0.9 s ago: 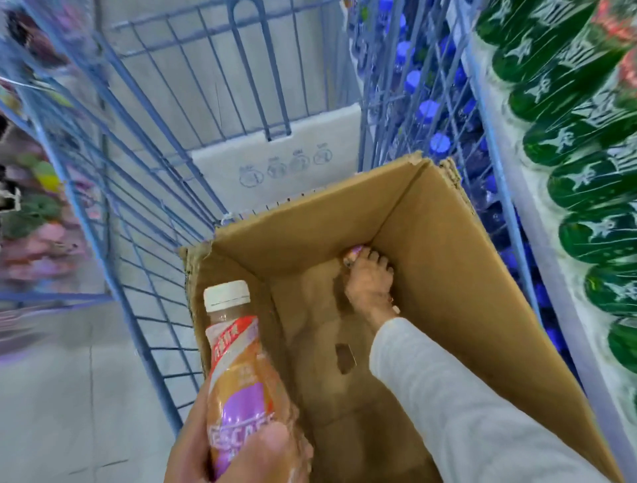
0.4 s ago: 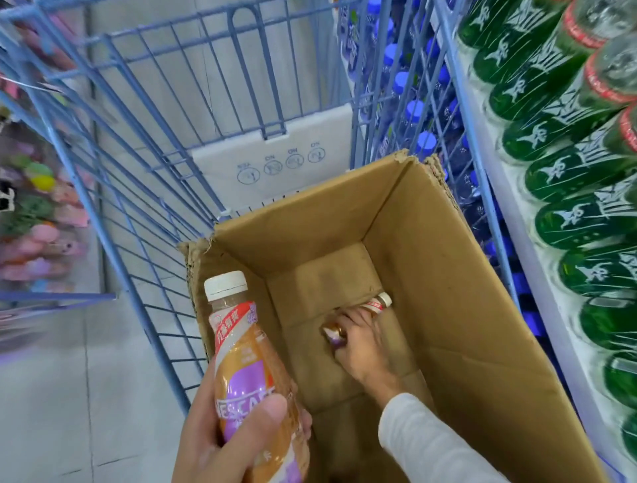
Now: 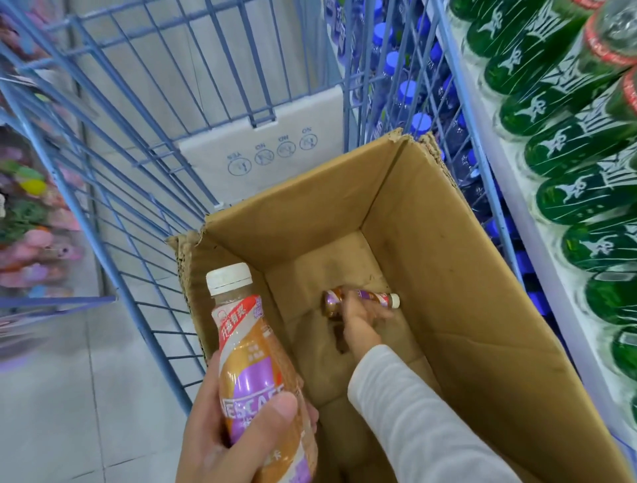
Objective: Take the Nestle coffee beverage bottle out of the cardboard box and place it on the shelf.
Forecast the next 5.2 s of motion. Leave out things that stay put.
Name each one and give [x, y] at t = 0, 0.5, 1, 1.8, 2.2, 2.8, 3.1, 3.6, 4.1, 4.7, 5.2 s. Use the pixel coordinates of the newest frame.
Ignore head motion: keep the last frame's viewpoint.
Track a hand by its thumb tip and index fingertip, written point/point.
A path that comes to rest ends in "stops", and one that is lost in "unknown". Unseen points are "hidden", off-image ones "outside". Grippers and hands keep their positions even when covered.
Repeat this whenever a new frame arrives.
Nescafe coffee bottle with purple label: [260, 383] [289, 389] hidden hidden hidden hidden hidden hidden hidden hidden hidden
Nescafe coffee bottle with purple label: [358, 302] [368, 345] hidden hidden hidden hidden hidden hidden hidden hidden hidden
left hand: [325, 476]/[284, 330] [352, 402]/[294, 338] unknown
right hand: [339, 285]/[374, 310] [354, 330]/[363, 331] unknown

